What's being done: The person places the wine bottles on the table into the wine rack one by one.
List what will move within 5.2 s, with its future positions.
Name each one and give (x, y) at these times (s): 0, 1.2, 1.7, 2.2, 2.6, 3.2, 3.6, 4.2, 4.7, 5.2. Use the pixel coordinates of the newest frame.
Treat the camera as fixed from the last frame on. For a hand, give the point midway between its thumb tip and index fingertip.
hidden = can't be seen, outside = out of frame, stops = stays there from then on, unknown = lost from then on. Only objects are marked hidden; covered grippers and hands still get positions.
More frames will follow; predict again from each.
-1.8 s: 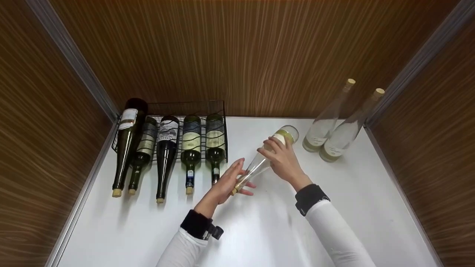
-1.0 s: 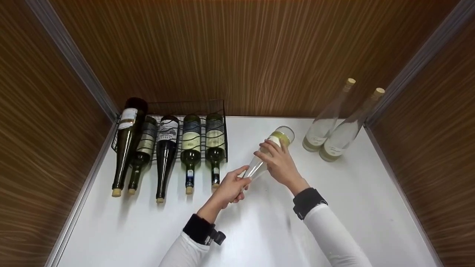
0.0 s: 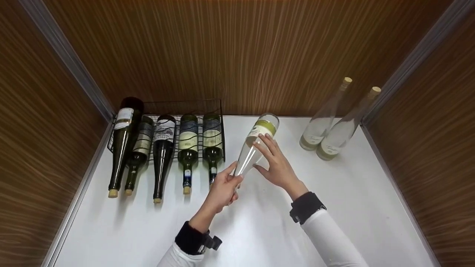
clear wine bottle with gold label: (254, 146) (201, 132) (182, 135) (164, 137) (153, 139) stops
left hand: (244, 165) (195, 152) (179, 154) (163, 155) (153, 155) stops
right hand: (258, 153) (252, 155) (245, 153) (233, 159) unknown

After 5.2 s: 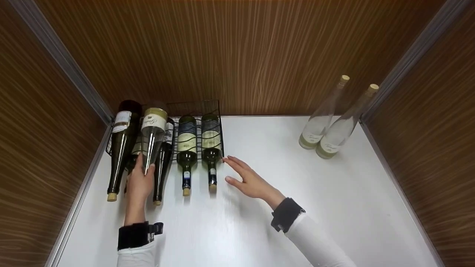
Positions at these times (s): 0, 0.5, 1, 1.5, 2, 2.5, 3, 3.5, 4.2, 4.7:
left hand: (150, 155) (150, 156) (158, 159) (183, 160) (212, 163) (225, 166) (235, 166) (247, 166) (259, 171) (261, 173)
right hand: (229, 166) (234, 166) (241, 168) (250, 166) (267, 161) (286, 158) (313, 150) (334, 146) (354, 128) (353, 119)

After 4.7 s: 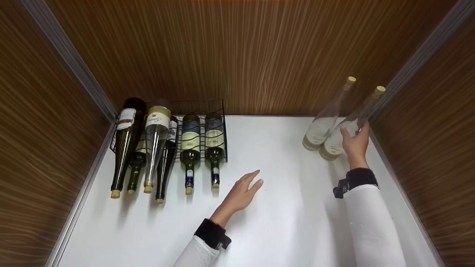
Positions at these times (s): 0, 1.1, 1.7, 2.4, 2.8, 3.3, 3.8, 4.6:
clear wine bottle with gold label: (347, 129) (349, 138) (346, 139) (331, 141) (321, 146) (308, 155) (300, 160) (293, 161)
left hand: (265, 173) (270, 179) (269, 179) (264, 176) (261, 168) (256, 154) (261, 158) (269, 169)
right hand: (359, 121) (355, 129) (346, 129) (330, 134) (314, 143) (300, 153) (292, 161) (283, 164)

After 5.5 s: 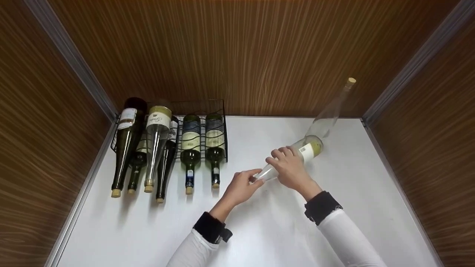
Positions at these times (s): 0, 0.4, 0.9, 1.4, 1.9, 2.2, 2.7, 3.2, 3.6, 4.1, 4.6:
clear wine bottle with gold label: (289, 160) (282, 157) (270, 148) (252, 138) (234, 129) (219, 127) (198, 127) (186, 130) (183, 132) stops
left hand: (267, 173) (264, 171) (252, 165) (239, 159) (221, 155) (213, 154) (194, 154) (183, 157) (181, 157) (181, 156) (184, 157)
right hand: (277, 164) (274, 160) (270, 157) (269, 157) (259, 159) (252, 161) (243, 164) (237, 168) (233, 173) (226, 177) (225, 178)

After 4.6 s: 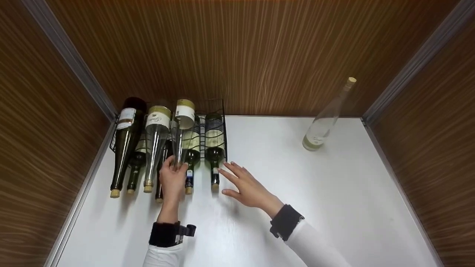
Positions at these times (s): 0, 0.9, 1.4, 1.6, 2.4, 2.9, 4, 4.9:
left hand: (184, 157) (185, 160) (185, 161) (187, 162) (187, 160) (183, 155) (231, 161) (245, 165)
right hand: (225, 178) (227, 178) (227, 178) (228, 178) (229, 179) (232, 177) (263, 164) (307, 146)

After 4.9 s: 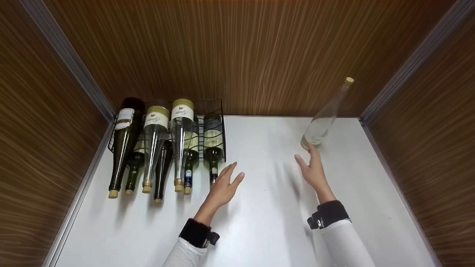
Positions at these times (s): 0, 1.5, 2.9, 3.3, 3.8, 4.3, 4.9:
clear wine bottle with gold label: (324, 120) (324, 119) (320, 128) (320, 128) (316, 132) (302, 136) (294, 146)
left hand: (244, 165) (264, 168) (261, 173) (260, 172) (259, 172) (257, 169) (255, 155)
right hand: (305, 146) (337, 110) (330, 122) (323, 124) (316, 129) (302, 134) (291, 146)

